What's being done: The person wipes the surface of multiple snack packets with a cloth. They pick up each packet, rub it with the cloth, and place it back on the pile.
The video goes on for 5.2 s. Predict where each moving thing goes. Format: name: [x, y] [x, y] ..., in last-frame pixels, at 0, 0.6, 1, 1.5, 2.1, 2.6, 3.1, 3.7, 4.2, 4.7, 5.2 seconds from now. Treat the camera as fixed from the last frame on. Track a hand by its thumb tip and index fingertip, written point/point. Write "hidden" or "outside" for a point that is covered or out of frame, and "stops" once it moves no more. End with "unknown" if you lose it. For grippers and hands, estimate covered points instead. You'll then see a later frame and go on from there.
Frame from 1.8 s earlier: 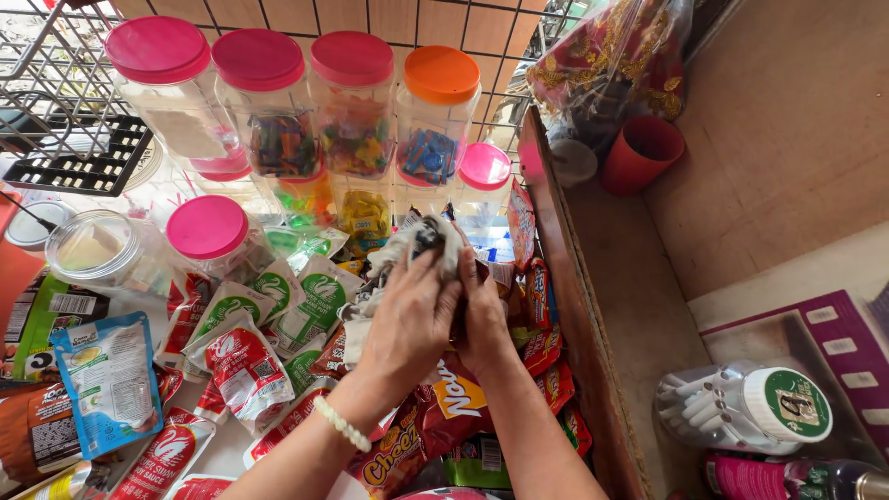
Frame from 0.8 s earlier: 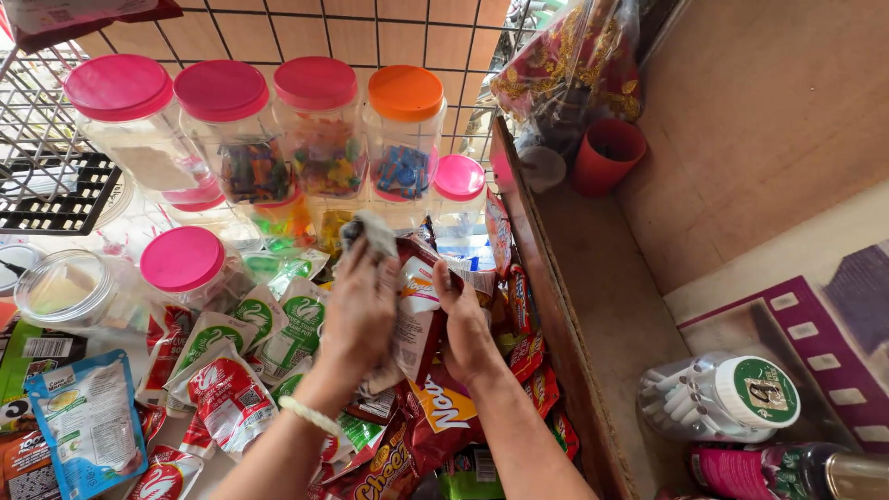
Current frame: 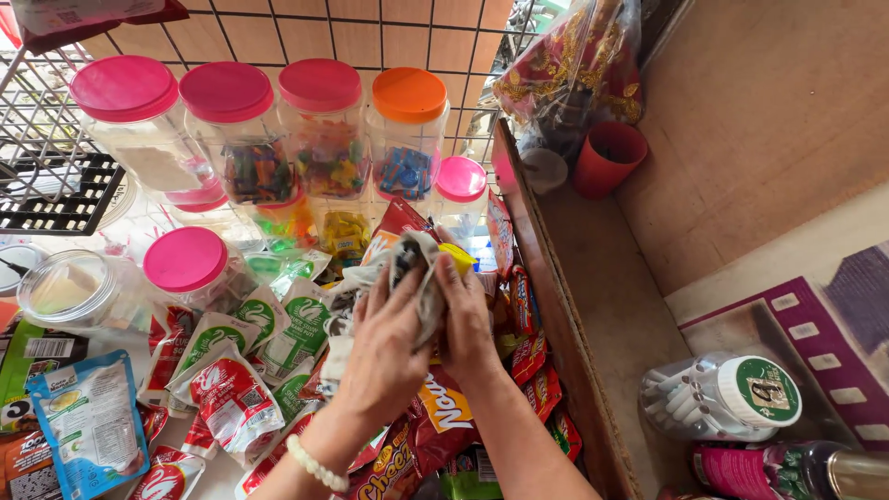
grey patterned cloth: [386, 285] [370, 248] [379, 249] [350, 239] [363, 257] [383, 242] [395, 253] [385, 257] [370, 239] [345, 313] [347, 328]
dark red Nova snack packet: [414, 257] [420, 289] [425, 295] [416, 291] [413, 264] [421, 291] [435, 288] [433, 289] [424, 301] [418, 280] [385, 237]
left hand: [428, 331]/[431, 274] [405, 263]/[398, 236] [415, 266]/[409, 236] [377, 248]/[353, 214] [404, 281]/[382, 247] [419, 271]/[404, 246] [431, 275]/[425, 252] [432, 282]/[420, 260] [399, 241]/[375, 222] [330, 247]/[355, 246] [350, 272]/[340, 242]
right hand: [446, 257]/[434, 230] [445, 261]/[419, 257] [450, 262]/[428, 264] [446, 260]/[414, 269] [398, 280]/[425, 229] [435, 263]/[425, 227] [462, 262]/[433, 236] [457, 257]/[422, 232] [481, 256]/[438, 245] [506, 247]/[475, 216] [452, 251]/[455, 233]

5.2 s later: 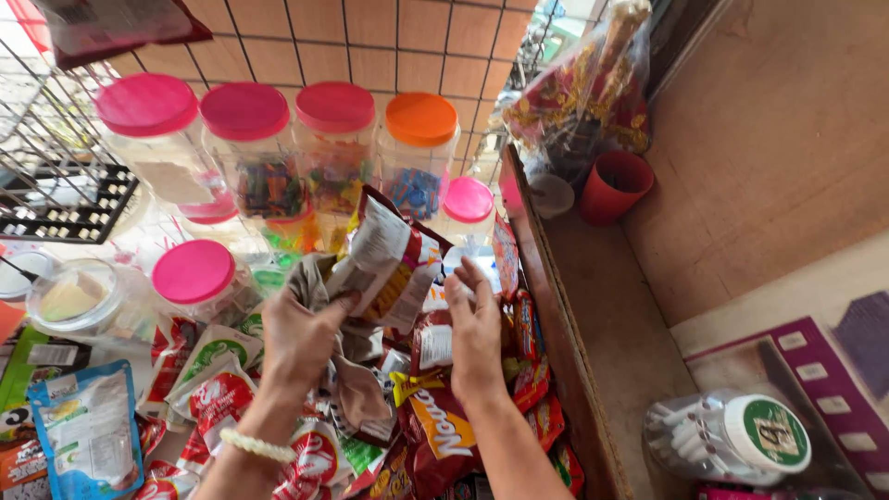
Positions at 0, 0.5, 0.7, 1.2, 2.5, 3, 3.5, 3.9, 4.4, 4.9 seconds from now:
grey patterned cloth: [347, 354] [344, 296] [353, 354] [370, 324] [334, 367] [417, 311] [385, 291] [380, 308] [346, 350] [362, 284]
dark red Nova snack packet: [389, 264] [397, 266] [430, 302] [424, 301] [412, 337] [443, 336] [420, 323] [409, 307] [408, 336] [425, 335]
left hand: [352, 298]/[344, 268] [359, 319]/[351, 280] [408, 403]/[434, 365] [435, 335]/[422, 301] [380, 312]/[381, 292] [434, 348]/[435, 318] [427, 315]/[410, 289] [430, 327]/[411, 286] [360, 260]/[355, 263] [408, 306]/[389, 276]
right hand: [454, 279]/[458, 261] [449, 282]/[447, 263] [471, 274]/[453, 272] [458, 289]/[431, 297] [483, 285]/[436, 280] [471, 308]/[451, 270] [441, 297]/[421, 273] [457, 295]/[431, 272] [466, 288]/[429, 275] [449, 290]/[426, 271]

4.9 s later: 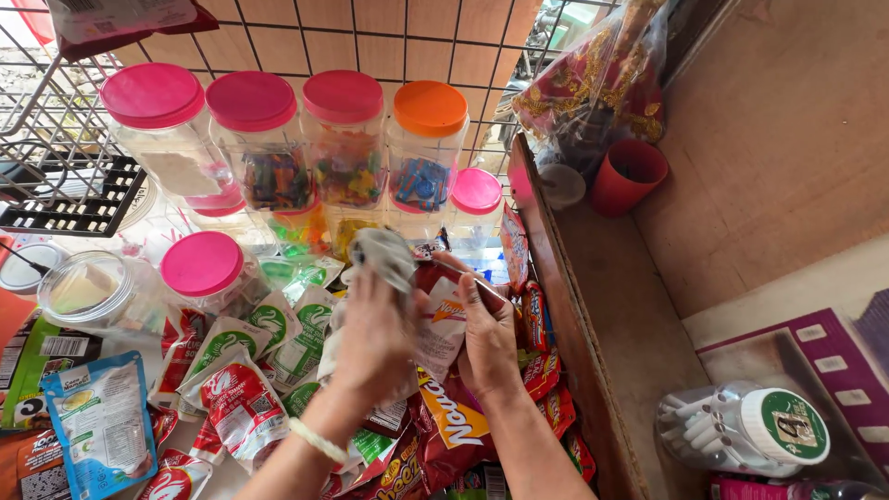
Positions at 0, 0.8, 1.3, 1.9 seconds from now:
grey patterned cloth: [375, 271] [376, 294] [353, 297] [365, 311]
dark red Nova snack packet: [439, 322] [439, 307] [405, 289] [408, 272]
left hand: [422, 293]/[402, 264] [438, 309]/[422, 271] [394, 305]/[379, 284] [460, 348]/[429, 290]
right hand: [463, 278]/[439, 258] [461, 281]/[440, 258] [453, 283]/[474, 247] [447, 328]/[429, 260]

